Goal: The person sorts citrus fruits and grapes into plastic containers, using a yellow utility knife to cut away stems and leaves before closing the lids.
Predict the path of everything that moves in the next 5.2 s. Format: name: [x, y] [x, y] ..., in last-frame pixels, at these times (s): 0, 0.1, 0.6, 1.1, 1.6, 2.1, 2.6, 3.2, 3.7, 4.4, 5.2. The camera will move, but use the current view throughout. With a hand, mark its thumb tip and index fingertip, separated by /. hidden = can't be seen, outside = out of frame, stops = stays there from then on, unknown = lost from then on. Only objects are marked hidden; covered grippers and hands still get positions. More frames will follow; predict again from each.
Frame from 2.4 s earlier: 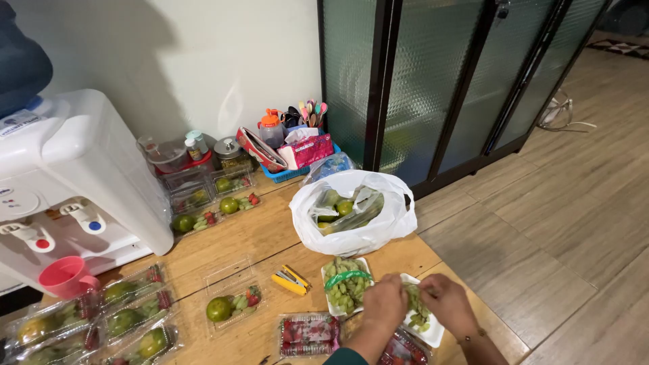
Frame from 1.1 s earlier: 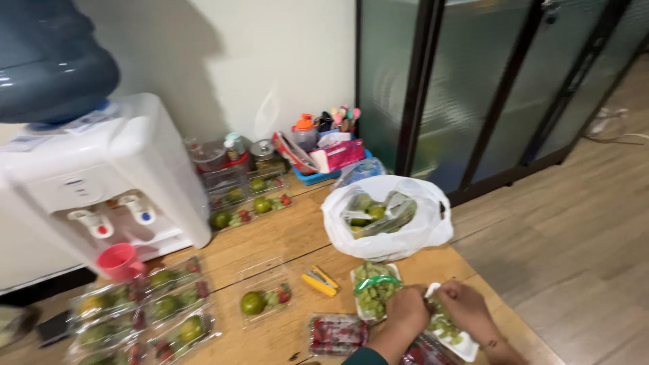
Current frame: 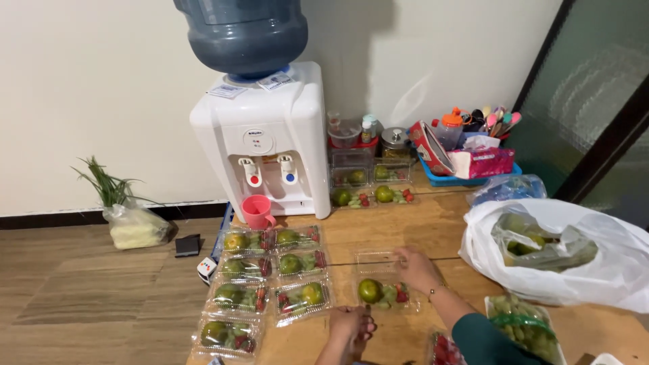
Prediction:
yellow stapler: [446, 292] [446, 292] [446, 292] [446, 292] [446, 292] [436, 290] [409, 317] [403, 312] [401, 313] [411, 306] [405, 316]
clear plastic fruit container: [385, 291] [386, 291] [386, 290] [383, 292] [390, 291] [391, 288] [394, 285] [392, 284] [394, 285] [380, 280] [381, 276]
left hand: [364, 308]/[366, 313] [366, 307]/[368, 312] [369, 310]/[373, 315] [370, 310]/[378, 308] [379, 305]/[383, 302] [380, 302]/[384, 302] [382, 298]/[386, 299] [382, 299]/[386, 301] [384, 298]/[390, 301] [383, 304]/[383, 313] [381, 301]/[381, 301]
right hand: [396, 264]/[394, 254] [398, 252]/[403, 235] [392, 257]/[389, 236] [409, 303]/[375, 283] [403, 323]/[379, 295] [435, 299]/[449, 283] [403, 300]/[395, 311] [398, 294]/[392, 307] [398, 295]/[393, 305] [409, 286]/[397, 296] [398, 294]/[393, 308]

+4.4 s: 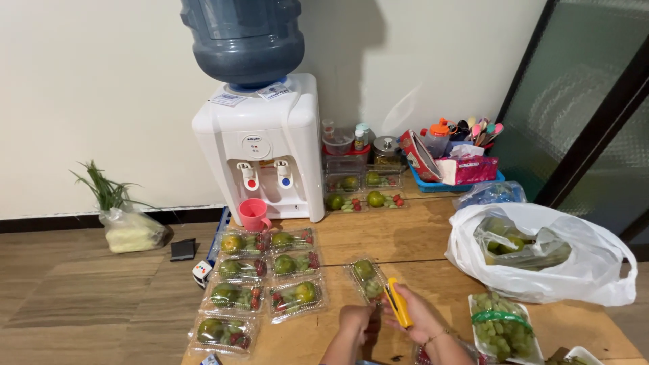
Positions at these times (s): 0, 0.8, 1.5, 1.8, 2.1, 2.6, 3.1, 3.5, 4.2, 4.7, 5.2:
yellow stapler: [399, 303] [393, 313] [419, 298] [409, 283] [393, 285] [397, 293] [398, 309] [399, 305] [396, 314] [404, 272] [335, 260]
clear plastic fruit container: [369, 280] [371, 276] [378, 281] [381, 282] [390, 278] [390, 269] [394, 266] [396, 269] [383, 267] [370, 269] [301, 255]
left hand: [372, 304]/[372, 313] [371, 301]/[370, 301] [355, 265]/[333, 263] [358, 273]/[354, 282] [374, 292]/[377, 297] [376, 286]/[376, 289] [384, 284]/[386, 291] [388, 288]/[387, 294] [367, 281]/[369, 284] [357, 274]/[346, 275] [288, 261]/[277, 258]
right hand: [397, 285]/[386, 296] [386, 294]/[382, 308] [410, 283]/[412, 298] [408, 268]/[402, 275] [392, 273]/[383, 275] [390, 280]/[391, 292] [401, 292]/[389, 298] [400, 287]/[393, 295] [396, 292]/[389, 303] [387, 264]/[390, 265] [321, 248]/[322, 252]

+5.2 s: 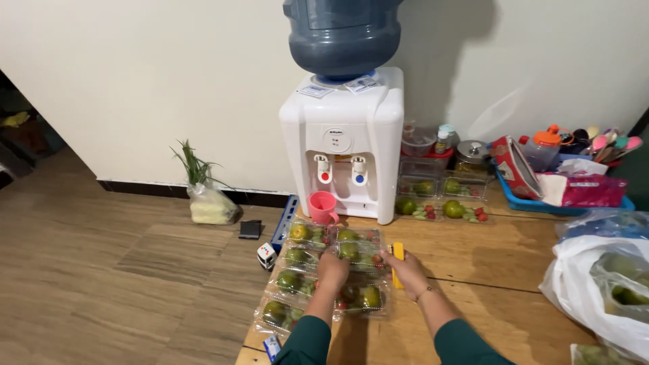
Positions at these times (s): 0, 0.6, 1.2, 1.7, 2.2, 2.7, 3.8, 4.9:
yellow stapler: [398, 266] [398, 265] [393, 258] [403, 258] [495, 280] [498, 321] [497, 311] [449, 310]
clear plastic fruit container: [360, 253] [361, 256] [359, 248] [358, 244] [362, 239] stops
clear plastic fruit container: [416, 208] [416, 208] [416, 208] [416, 208] [416, 208] [418, 204] [431, 248] [449, 300]
left hand: [347, 258]/[336, 252] [368, 310]/[374, 294] [341, 258]/[335, 244] [346, 255]/[331, 237] [424, 264]/[418, 237] [434, 237]/[422, 212] [442, 281]/[429, 265] [400, 304]/[420, 315]
right hand: [383, 251]/[383, 255] [382, 252]/[381, 256] [380, 244]/[381, 251] [389, 244]/[389, 249] [480, 280]/[487, 277] [497, 334]/[503, 312] [490, 322]/[493, 308] [447, 317]/[433, 291]

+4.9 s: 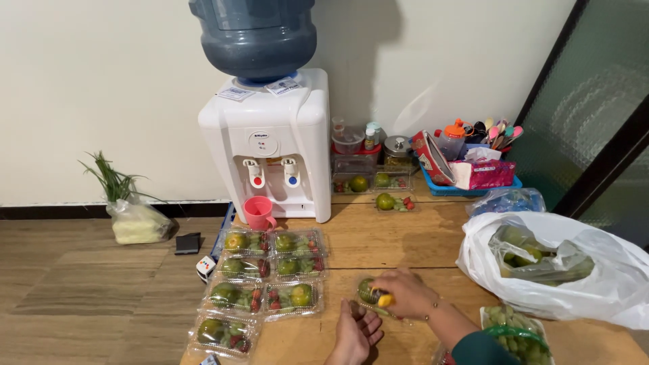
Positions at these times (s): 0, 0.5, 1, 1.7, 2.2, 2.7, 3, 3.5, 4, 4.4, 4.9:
yellow stapler: [385, 300] [386, 312] [377, 310] [379, 302] [404, 327] [393, 323] [394, 322] [393, 321] [408, 328] [402, 333] [396, 321]
clear plastic fruit container: [381, 292] [378, 293] [377, 292] [379, 293] [383, 289] [390, 291] [392, 291] [394, 291] [374, 284] [374, 281] [376, 279]
left hand: [345, 302]/[366, 309] [370, 304]/[370, 309] [364, 304]/[368, 306] [368, 304]/[372, 305] [370, 298]/[372, 299] [375, 298]/[379, 302] [379, 299]/[384, 302] [381, 298]/[385, 303] [356, 283]/[350, 293] [373, 303]/[372, 306] [376, 303]/[372, 304]
right hand: [384, 308]/[370, 284] [397, 317]/[372, 292] [384, 313]/[368, 297] [378, 312]/[366, 289] [398, 292]/[394, 318] [391, 295]/[384, 310] [393, 292]/[386, 305] [390, 294]/[388, 302] [403, 298]/[397, 314] [397, 302]/[390, 319] [388, 295]/[381, 313]

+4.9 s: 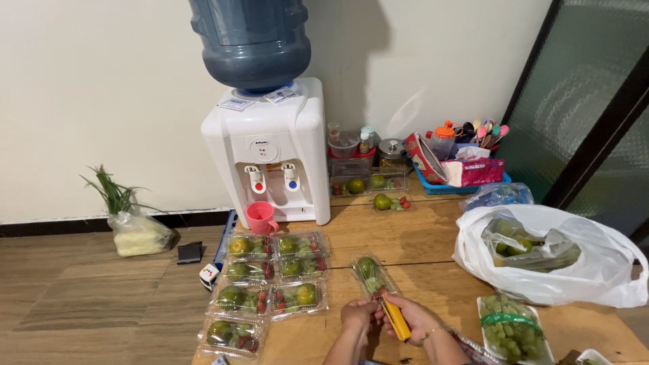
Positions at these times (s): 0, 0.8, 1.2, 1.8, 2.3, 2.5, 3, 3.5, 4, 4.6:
yellow stapler: [396, 318] [428, 305] [395, 305] [416, 334] [414, 306] [412, 302] [413, 311] [415, 304] [418, 330] [409, 313]
clear plastic fruit container: [374, 278] [386, 290] [388, 288] [392, 280] [391, 281] [388, 281] stops
left hand: [375, 302]/[372, 303] [365, 270]/[359, 277] [371, 295]/[376, 298] [384, 298]/[385, 299] [384, 300]/[382, 301] [382, 301]/[381, 302] [379, 298]/[379, 301] [386, 295]/[388, 302] stops
right hand: [387, 293]/[380, 311] [411, 286]/[418, 304] [386, 286]/[380, 289] [402, 301]/[401, 319] [398, 292]/[399, 297] [398, 291]/[403, 292] [399, 300]/[403, 300] [403, 301]/[410, 294] [409, 301]/[406, 306] [403, 291]/[397, 305]

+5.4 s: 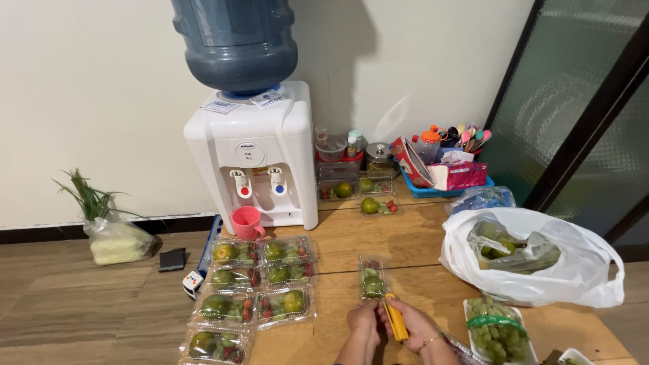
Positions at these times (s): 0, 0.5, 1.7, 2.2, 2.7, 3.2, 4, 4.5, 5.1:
yellow stapler: [396, 317] [394, 279] [384, 256] [377, 230] [380, 296] [404, 289] [434, 296] [434, 296] [425, 294]
clear plastic fruit container: [373, 278] [362, 287] [277, 284] stops
clear plastic fruit container: [379, 206] [379, 206] [379, 206] [377, 205] [368, 257] [366, 303] [364, 303] [363, 299] [365, 292]
left hand: [375, 298]/[375, 302] [355, 294]/[349, 299] [365, 323]/[357, 299] [348, 316]/[350, 299] [352, 300]/[346, 288] [339, 277]/[334, 268] [356, 320]/[361, 319] [358, 310]/[360, 312] [363, 307]/[363, 307]
right hand: [392, 298]/[386, 307] [382, 274]/[390, 275] [383, 263]/[392, 245] [378, 242]/[375, 224] [386, 305]/[369, 279] [395, 296]/[406, 277] [365, 317]/[354, 295] [368, 316]/[357, 291] [421, 300]/[434, 280]

